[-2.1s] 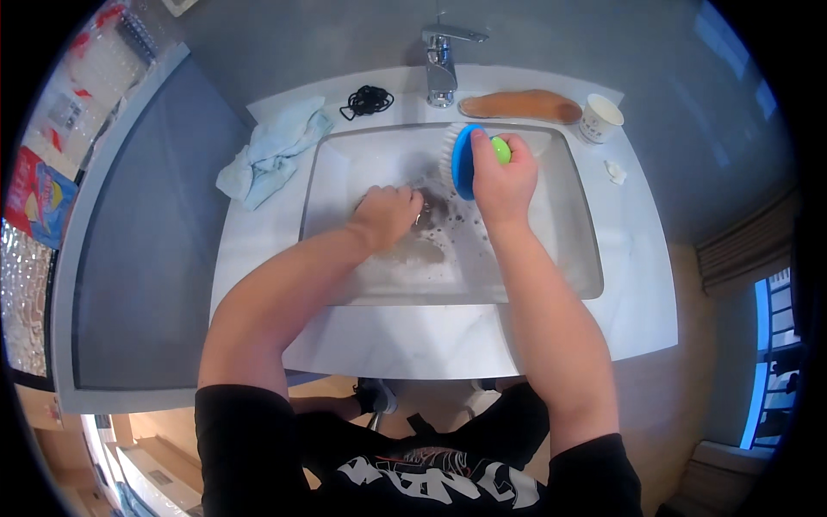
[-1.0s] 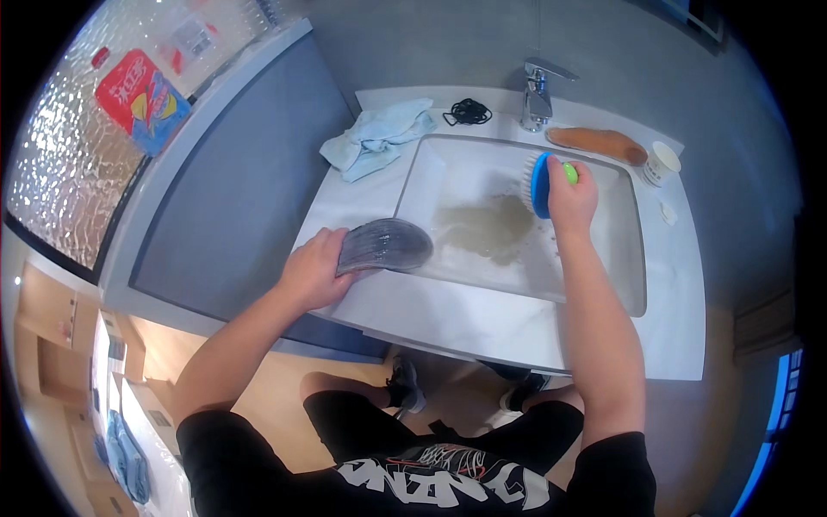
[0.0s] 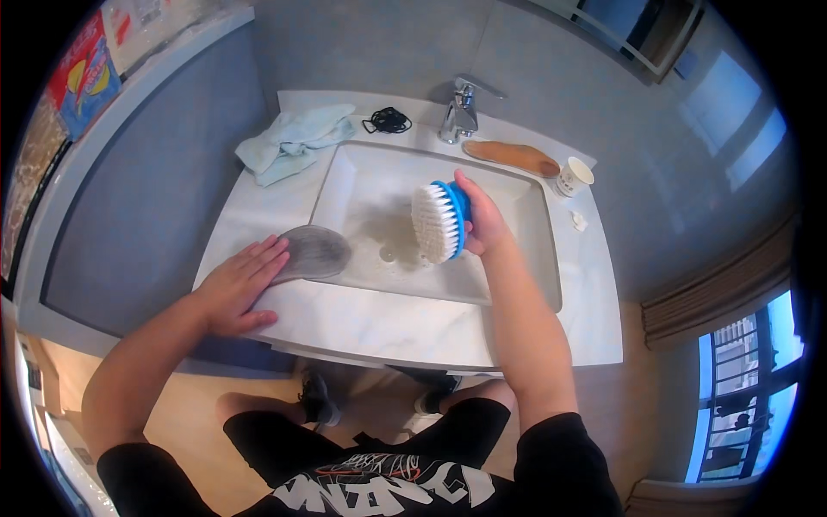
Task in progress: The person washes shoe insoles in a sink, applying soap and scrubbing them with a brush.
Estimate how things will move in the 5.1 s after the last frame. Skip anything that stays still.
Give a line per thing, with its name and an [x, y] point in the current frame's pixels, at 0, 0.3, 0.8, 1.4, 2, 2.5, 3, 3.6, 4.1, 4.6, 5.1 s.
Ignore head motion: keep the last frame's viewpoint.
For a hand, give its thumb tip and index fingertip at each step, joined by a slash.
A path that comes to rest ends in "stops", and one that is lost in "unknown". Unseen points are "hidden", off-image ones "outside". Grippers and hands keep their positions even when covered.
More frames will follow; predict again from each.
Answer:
blue and green scrub brush: [442, 221] [450, 232] [450, 246] [454, 243] [459, 240] [461, 241] [443, 208] [461, 202] [454, 200] [463, 213] [464, 219]
gray shoe insole: [289, 256] [293, 254] hidden hidden [292, 254] [295, 253] [291, 255] [284, 255] [265, 268] stops
right hand: [461, 172]/[446, 197] [433, 214]/[455, 207] [437, 235]/[453, 227] [448, 230]/[462, 229] [457, 222]/[465, 225] [457, 224]/[467, 225] [460, 187]/[448, 200] [468, 180]/[475, 182] [457, 187]/[469, 176] [550, 146]/[565, 145] [547, 172]/[569, 181]

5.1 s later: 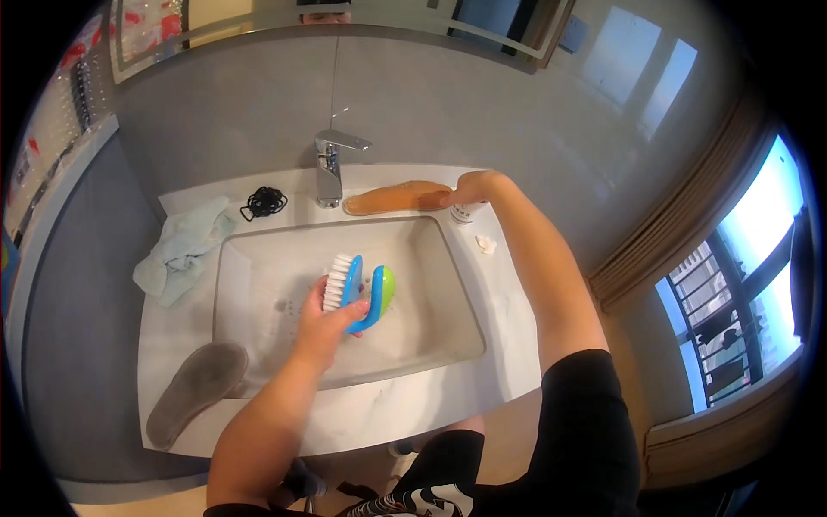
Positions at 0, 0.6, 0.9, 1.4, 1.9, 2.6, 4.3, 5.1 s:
blue and green scrub brush: [358, 292] [357, 292] [357, 291] [362, 292] [387, 271] [392, 266] [371, 300] [383, 279]
left hand: [364, 304]/[348, 278] [363, 303]/[349, 279] [364, 300]/[348, 280] [372, 298]/[350, 284] [396, 294]/[367, 274] [396, 303]/[362, 284] [379, 305]/[356, 293] [390, 307]/[363, 295]
right hand: [441, 204]/[469, 203] [436, 186]/[466, 195] [446, 188]/[471, 195] [488, 136]/[470, 168] [184, 404]/[200, 381] [220, 381]/[227, 357] [456, 179]/[481, 184] [187, 405]/[192, 389]

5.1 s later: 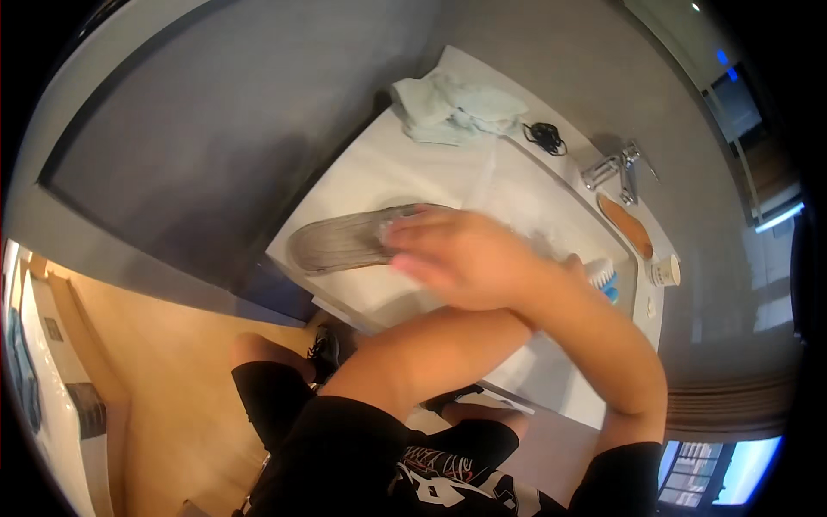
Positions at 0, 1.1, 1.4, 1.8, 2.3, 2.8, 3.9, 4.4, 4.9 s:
blue and green scrub brush: [602, 279] [597, 282] [599, 282] [588, 294] [543, 293] [544, 289] [537, 269] [544, 276] [598, 253]
left hand: [597, 305]/[569, 275] [598, 310]/[569, 271] [601, 309]/[573, 274] [578, 312]/[567, 271] [531, 319]/[532, 271] [527, 309]/[530, 256] [533, 316]/[520, 281] stops
right hand: [412, 262]/[409, 246] [448, 260]/[455, 248] [450, 245]/[449, 225] [579, 248]/[575, 244] [554, 273]/[549, 276] [548, 280]/[548, 262] [534, 295]/[544, 279] [559, 271]/[556, 274] [609, 256]/[616, 250]

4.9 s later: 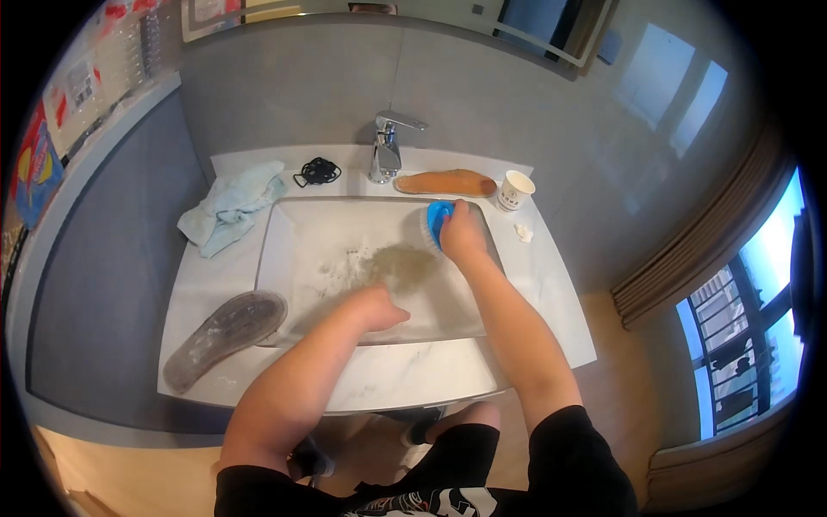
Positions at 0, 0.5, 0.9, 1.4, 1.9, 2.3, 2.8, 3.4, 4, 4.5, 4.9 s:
blue and green scrub brush: [437, 225] [439, 241] [406, 243] [352, 243] [324, 241] [340, 225] [414, 230] [398, 240] [400, 238] [400, 249] [413, 252]
left hand: [406, 319]/[380, 300] [412, 324]/[387, 309] [414, 326]/[403, 315] [414, 327]/[418, 316] [402, 327]/[404, 317] [417, 326]/[407, 319] [413, 286]/[378, 243] [435, 299]/[386, 230] [424, 280]/[366, 228] [416, 293]/[387, 241] [390, 296]/[377, 287]
right hand: [447, 220]/[454, 209] [448, 229]/[457, 228] [416, 237]/[415, 243] [359, 239]/[356, 246] [331, 237]/[328, 244] [352, 226]/[348, 233] [423, 226]/[411, 232] [404, 232]/[392, 234] [413, 226]/[395, 228] [410, 228]/[410, 229] [412, 237]/[420, 228]

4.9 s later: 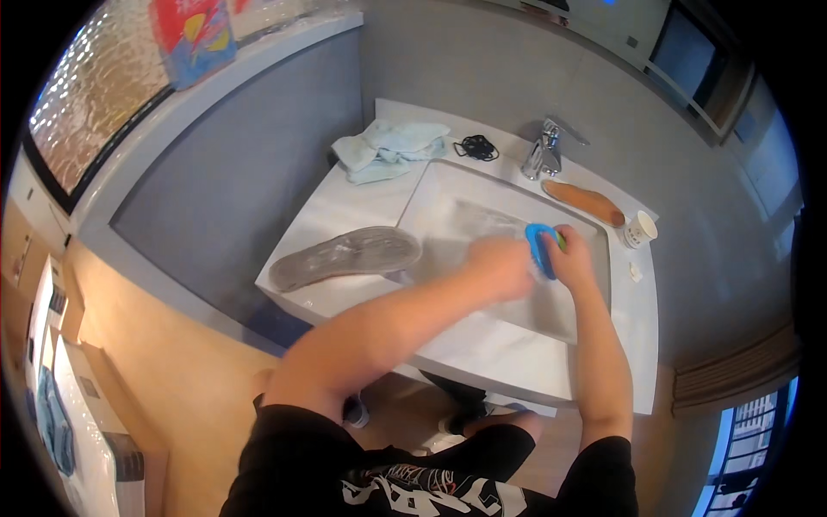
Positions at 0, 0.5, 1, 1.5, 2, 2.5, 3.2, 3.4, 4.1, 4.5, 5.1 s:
blue and green scrub brush: [543, 251] [365, 223] [366, 239] [340, 239] [348, 238] [323, 236] [387, 217] [325, 234] [334, 233] [347, 222] [378, 231]
left hand: [516, 279]/[506, 268] [326, 278]/[301, 244] [343, 283]/[303, 237] [344, 287]/[305, 235] unknown
right hand: [547, 237]/[554, 232] [367, 225]/[382, 207] [356, 262]/[368, 234] [344, 261]/[356, 233] [357, 262]/[368, 234] [314, 253]/[331, 219] [371, 239]/[386, 210] [343, 247]/[353, 216] [354, 254]/[357, 224] [361, 248]/[367, 220] [379, 254]/[388, 228]

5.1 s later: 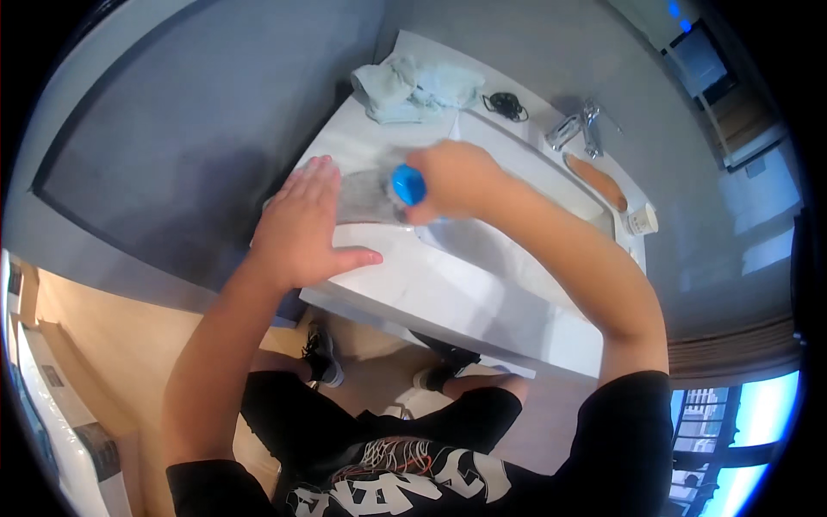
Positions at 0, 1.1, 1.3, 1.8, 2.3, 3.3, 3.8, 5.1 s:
blue and green scrub brush: [410, 187] [364, 175] [305, 201] [386, 186] [412, 179] [385, 186] [388, 182] [353, 177]
right hand: [411, 216]/[420, 184] [366, 202]/[371, 161] [329, 223]/[328, 180] [377, 221]/[378, 181] [399, 210]/[405, 173] [386, 218]/[398, 182] [392, 215]/[401, 173] [360, 209]/[382, 174]

